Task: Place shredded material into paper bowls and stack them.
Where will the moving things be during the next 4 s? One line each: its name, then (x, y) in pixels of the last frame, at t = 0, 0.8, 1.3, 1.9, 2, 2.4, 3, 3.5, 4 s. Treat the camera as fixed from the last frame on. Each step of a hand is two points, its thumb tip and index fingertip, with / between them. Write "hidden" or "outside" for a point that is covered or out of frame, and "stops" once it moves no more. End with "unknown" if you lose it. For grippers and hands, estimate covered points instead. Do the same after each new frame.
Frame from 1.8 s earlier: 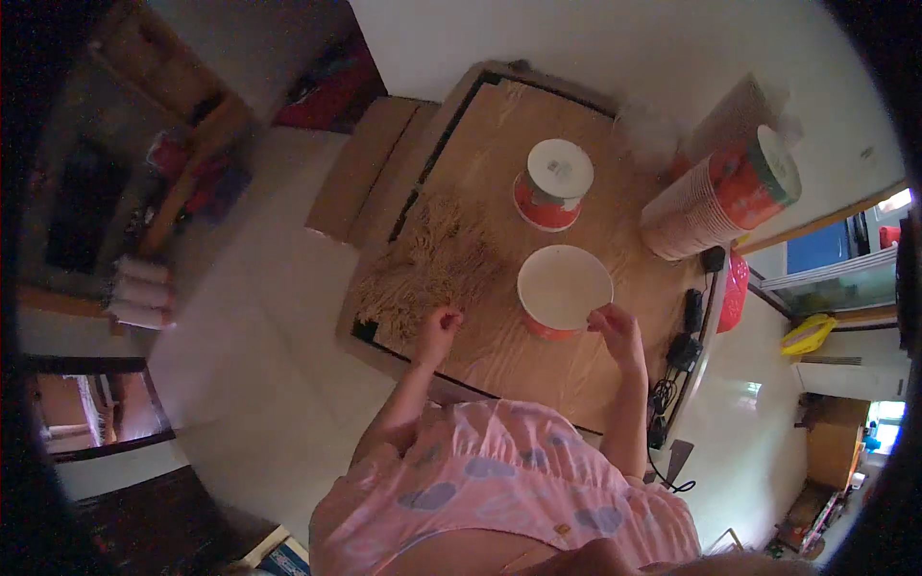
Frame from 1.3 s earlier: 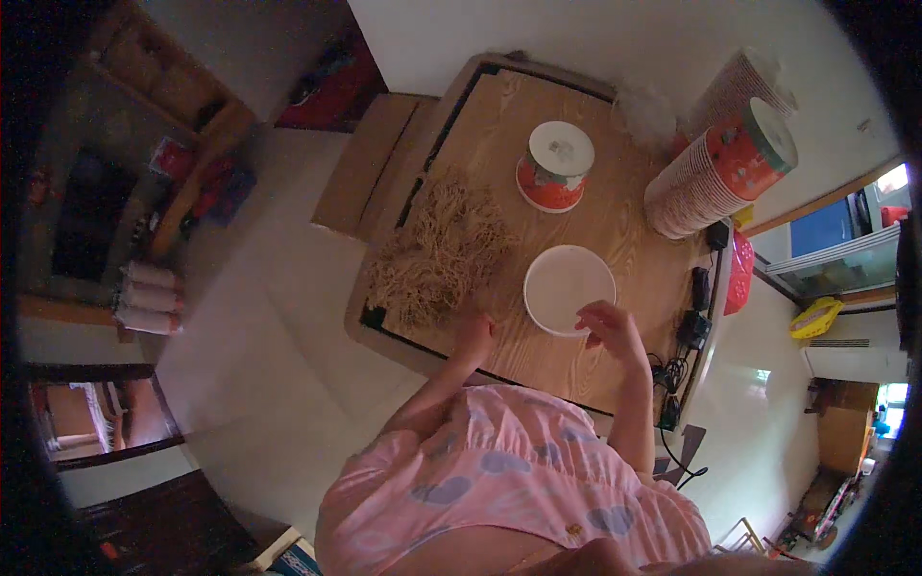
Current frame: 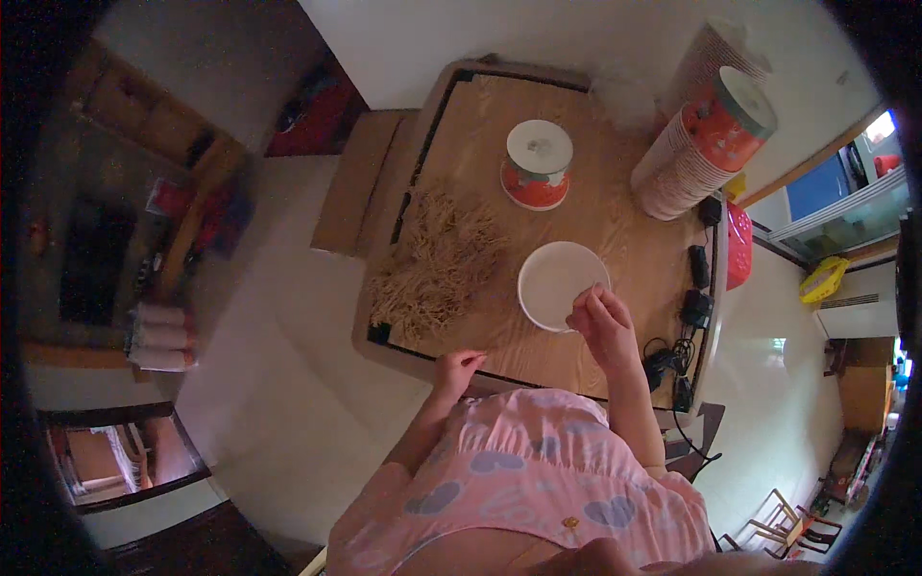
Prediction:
red paper bowl with white interior: (563, 287) (569, 285) (570, 314) stops
short piece of tan twine: (480, 354) (503, 296) (515, 312) (533, 339) (536, 336) (537, 326) (538, 325) (554, 293) hidden
left hand: (481, 358)/(481, 353) (516, 303)/(512, 296) (523, 312)/(523, 294) (534, 344)/(536, 341) (532, 339)/(532, 337) (526, 324)/(525, 328) (531, 329)/(530, 323) (537, 268)/(542, 260) (538, 277)/(547, 272)
right hand: (594, 294)/(581, 302) (589, 297)/(575, 306) (573, 324)/(566, 333) (542, 346)/(540, 354) (542, 341)/(541, 344) (541, 332)/(541, 326) (545, 327)/(546, 328) (557, 290)/(555, 293) (554, 284)/(549, 286)

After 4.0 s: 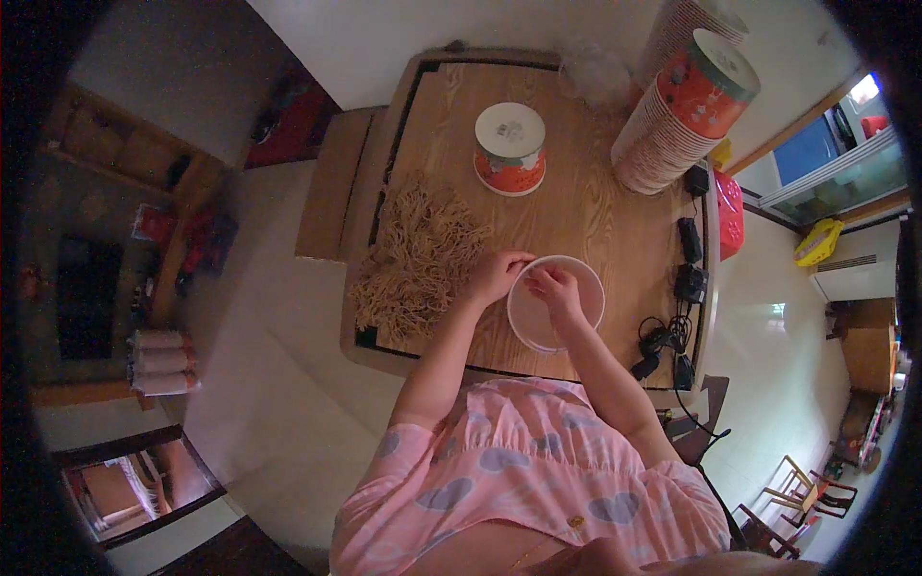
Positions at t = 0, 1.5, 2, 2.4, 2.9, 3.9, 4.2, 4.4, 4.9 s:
red paper bowl with white interior: (556, 302) (558, 307) (560, 308) (570, 309) (574, 313) (565, 325) (565, 327) (571, 326) (572, 323)
short piece of tan twine: hidden hidden hidden hidden (534, 290) (543, 273) (554, 266) (555, 255) (549, 267)
left hand: (522, 264)/(530, 258) (527, 269)/(535, 262) (527, 274)/(535, 267) (533, 281)/(537, 276) (529, 278)/(531, 278) (547, 279)/(550, 275) (551, 278)/(554, 281) stops
right hand: (539, 271)/(534, 273) (538, 275)/(535, 276) (540, 276)/(535, 277) (547, 281)/(543, 284) (529, 303)/(530, 293) (548, 268)/(552, 268) (556, 252)/(559, 254) (553, 248)/(564, 257) (550, 265)/(560, 269)

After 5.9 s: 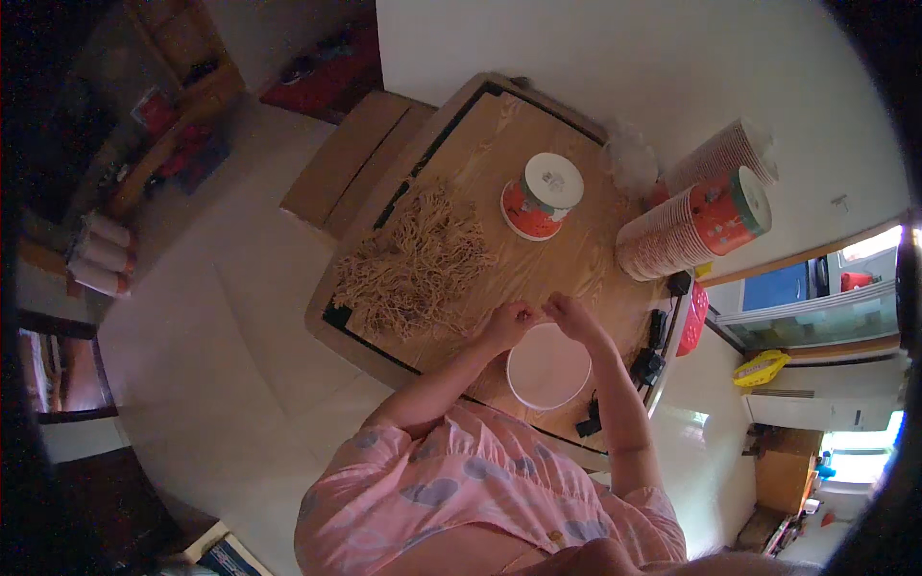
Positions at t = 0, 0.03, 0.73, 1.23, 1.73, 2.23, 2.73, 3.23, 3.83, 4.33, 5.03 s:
left hand: (536, 319)/(529, 319) (536, 319)/(529, 319) (528, 327)/(529, 320) (529, 319)/(531, 321) (518, 311)/(523, 314) (523, 316)/(525, 315) (524, 316)/(524, 309) (524, 317)/(519, 310) (515, 315)/(512, 314) (517, 314)/(518, 311) (525, 326)/(524, 319)
right hand: (545, 309)/(550, 311) (545, 309)/(550, 312) (538, 312)/(538, 311) (540, 314)/(540, 313) (534, 325)/(534, 318) (537, 317)/(537, 313) (538, 317)/(540, 313) (532, 317)/(537, 310) stops

